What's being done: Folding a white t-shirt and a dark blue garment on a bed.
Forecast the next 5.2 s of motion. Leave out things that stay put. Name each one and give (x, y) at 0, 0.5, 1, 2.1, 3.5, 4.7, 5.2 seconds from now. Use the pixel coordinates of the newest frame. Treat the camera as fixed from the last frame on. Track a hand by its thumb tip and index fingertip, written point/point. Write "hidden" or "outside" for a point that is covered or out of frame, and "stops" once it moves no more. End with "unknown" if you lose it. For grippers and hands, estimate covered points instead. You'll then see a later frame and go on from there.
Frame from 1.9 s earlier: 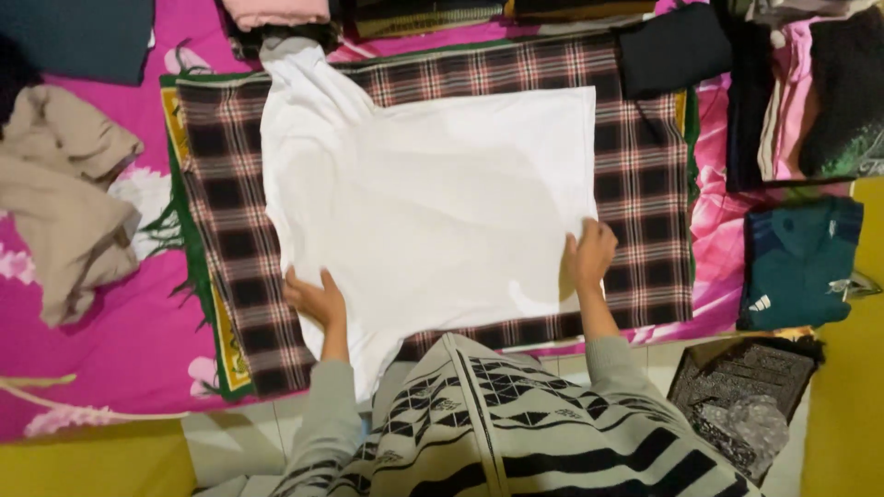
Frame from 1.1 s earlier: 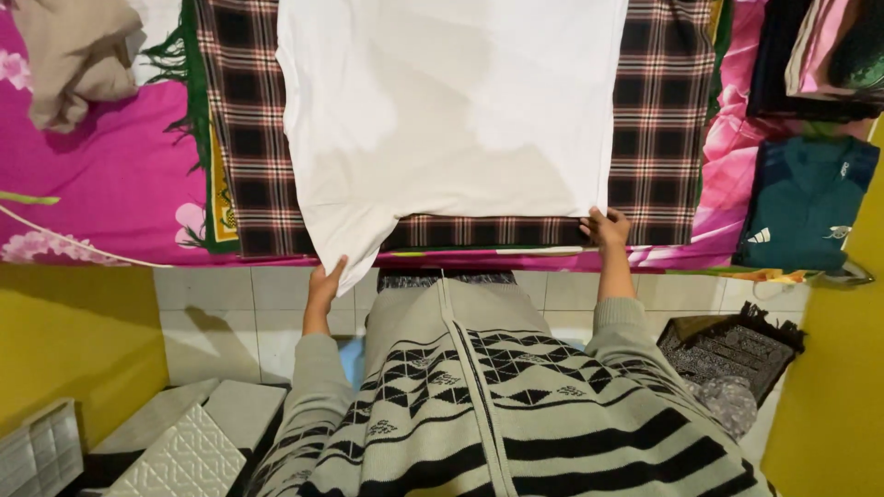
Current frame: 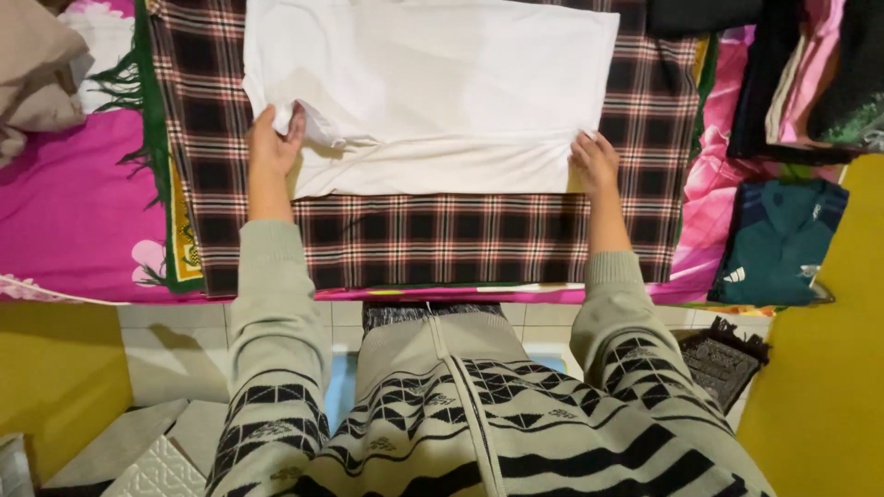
white t-shirt: (431, 97) (432, 85) (446, 67) (430, 54) (414, 54) (446, 114) (460, 120)
left hand: (269, 102)/(278, 103) (281, 88)/(303, 87) (282, 64)/(289, 66) (278, 144)/(265, 139) (250, 137)/(244, 127) (289, 190)/(282, 187) (304, 91)/(285, 77)
right hand: (582, 136)/(588, 128) (335, 129)/(353, 118) (369, 51)/(368, 32) (343, 29)/(341, 27) (370, 119)/(388, 112) (605, 185)/(625, 176) (654, 98)/(658, 95)

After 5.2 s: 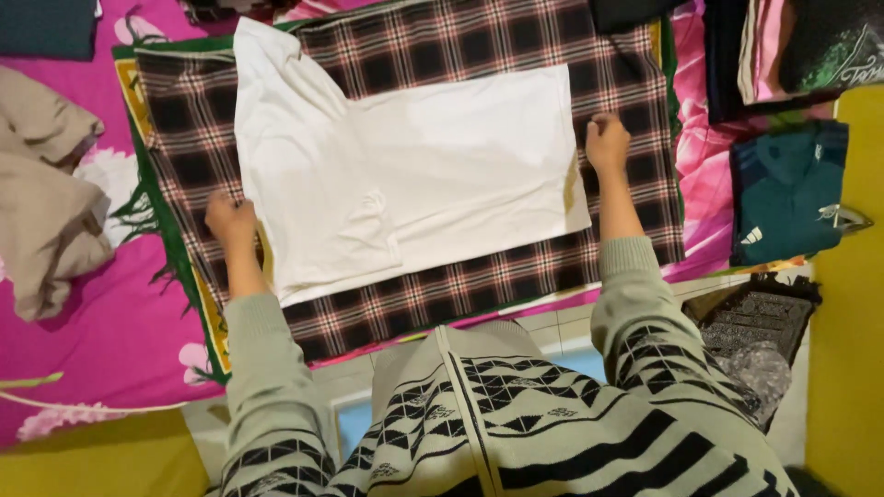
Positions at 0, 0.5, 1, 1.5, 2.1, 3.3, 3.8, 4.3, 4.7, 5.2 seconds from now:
white t-shirt: (407, 179) (418, 202) (421, 186) (420, 181) (417, 182) (410, 182) (400, 205) (423, 217) (419, 221) (408, 198)
left hand: (246, 196)/(225, 187) (259, 151)/(240, 143) (246, 122)/(243, 122) (250, 129)/(237, 123) (246, 122)/(244, 121) (243, 144)/(238, 140) (254, 236)/(240, 224) (274, 208)/(269, 210) (277, 227)/(253, 199) (301, 283)/(294, 271)
right hand: (594, 120)/(599, 115) (569, 108)/(573, 105) (582, 75)/(582, 73) (585, 53)/(581, 47) (574, 48)/(570, 46) (578, 100)/(578, 87) (561, 160)/(557, 157) (349, 167)/(359, 149) (335, 193)/(336, 185) (340, 283)/(333, 258)

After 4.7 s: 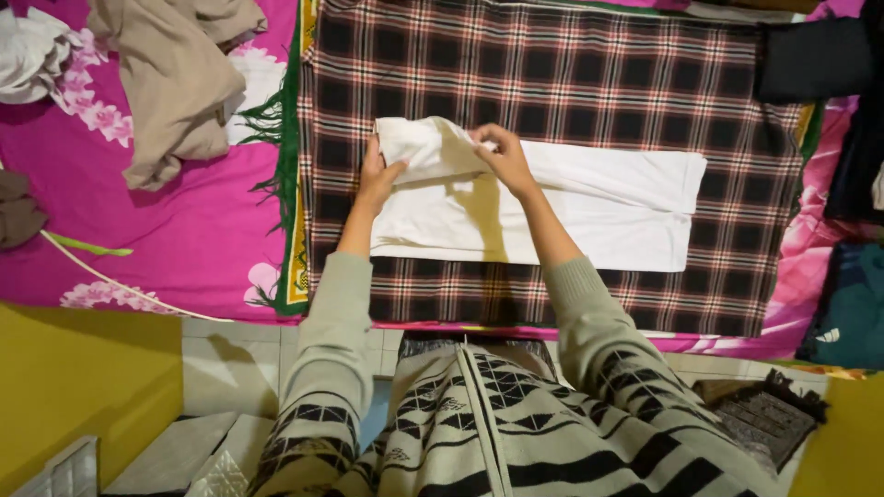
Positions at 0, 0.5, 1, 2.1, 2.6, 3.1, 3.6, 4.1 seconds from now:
white t-shirt: (532, 200) (533, 174) (525, 170) (571, 177) (587, 175) (572, 187) (547, 186) (535, 183)
left hand: (407, 162)/(393, 129) (410, 221)/(409, 208) (421, 142)/(411, 128) (559, 193)/(564, 186) (592, 165)/(594, 159) (590, 192)/(590, 186) (672, 182)/(671, 178) (634, 199)/(626, 167)
right hand: (473, 147)/(475, 141) (452, 232)/(456, 206) (471, 156)/(478, 151) (666, 191)/(676, 180) (753, 178)/(757, 183) (725, 197)/(739, 197) (691, 188)/(708, 169) (665, 203)/(668, 171)

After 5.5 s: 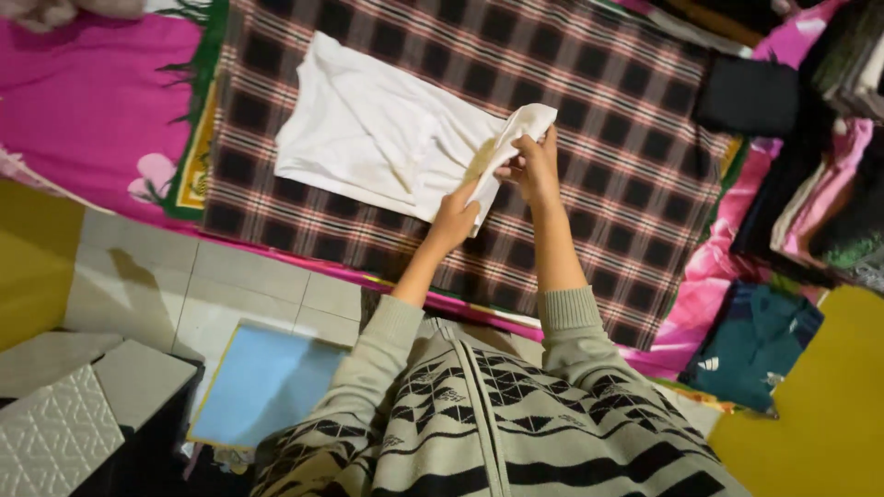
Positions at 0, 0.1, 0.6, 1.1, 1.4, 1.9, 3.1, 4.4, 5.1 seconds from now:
white t-shirt: (401, 135) (386, 130) (352, 113) (335, 90) (355, 100) (372, 116) (612, 317) outside outside
left hand: (475, 203)/(482, 179) (444, 194)/(446, 168) (303, 148)/(300, 139) (304, 149)/(288, 148) (312, 160)/(299, 163) (322, 153)/(324, 139) (587, 256)/(587, 242) outside outside
right hand: (515, 142)/(527, 119) (484, 121)/(505, 98) (323, 70)/(368, 35) (299, 73)/(301, 29) (306, 98)/(315, 51) (346, 158)/(331, 115) (663, 335)/(636, 304) outside outside

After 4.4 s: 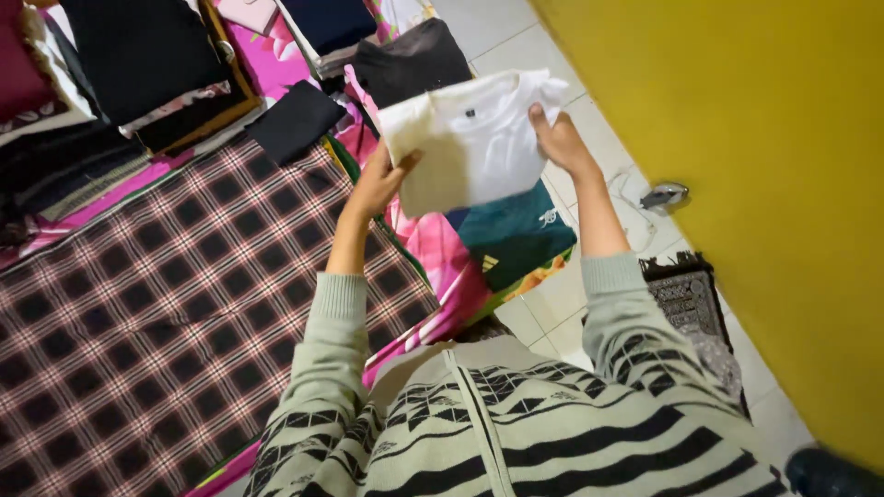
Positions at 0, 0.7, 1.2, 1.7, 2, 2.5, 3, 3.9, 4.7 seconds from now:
white t-shirt: (467, 142) (424, 88) (419, 86) (414, 82) (412, 82) (401, 83) (401, 83) hidden hidden
left hand: (417, 155)/(409, 124) (367, 85)/(360, 80) (377, 107)/(344, 101) (389, 125)/(377, 133) (392, 133)/(371, 134) (366, 196)/(340, 186) (297, 365)/(261, 357) outside outside
right hand: (532, 104)/(527, 106) (457, 37)/(454, 37) (457, 81)/(469, 45) (457, 92)/(455, 61) (450, 103)/(451, 73) (425, 138)/(417, 114) (367, 271)/(353, 254) outside outside

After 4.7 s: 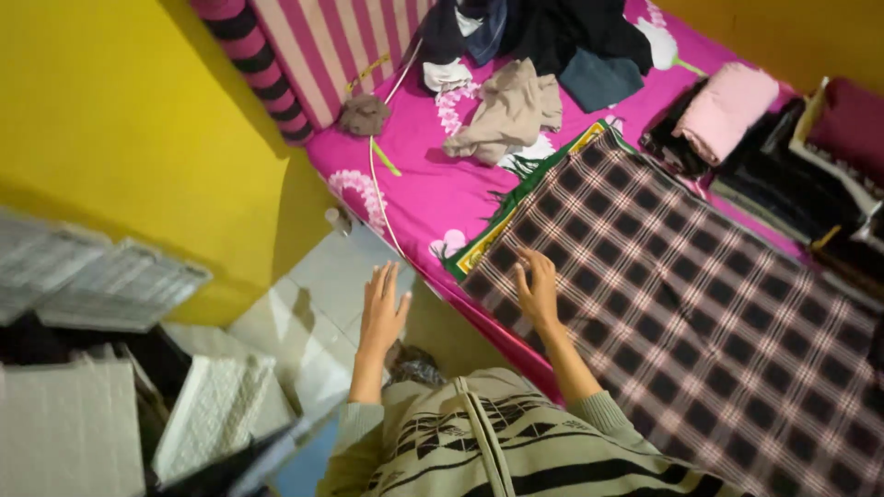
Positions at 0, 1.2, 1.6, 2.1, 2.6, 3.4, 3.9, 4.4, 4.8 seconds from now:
dark blue-teal garment: (601, 80) (601, 80) (601, 80) (601, 80) (625, 102) outside (664, 90) (649, 188) (607, 297)
left hand: (407, 297)/(394, 267) (474, 175)/(481, 145) (484, 139)/(494, 110) (492, 121)/(501, 98) (483, 124)/(492, 102) (535, 105)/(526, 59) (511, 89)/(513, 58) (586, 109)/(596, 89) (584, 245)/(578, 228)
right hand: (515, 266)/(519, 249) (538, 198)/(547, 186) (549, 156)/(559, 148) (601, 123)/(605, 124) (615, 132)/(620, 136) (565, 33)/(569, 16) (867, 138)/(883, 90) outside (802, 383)/(781, 386)

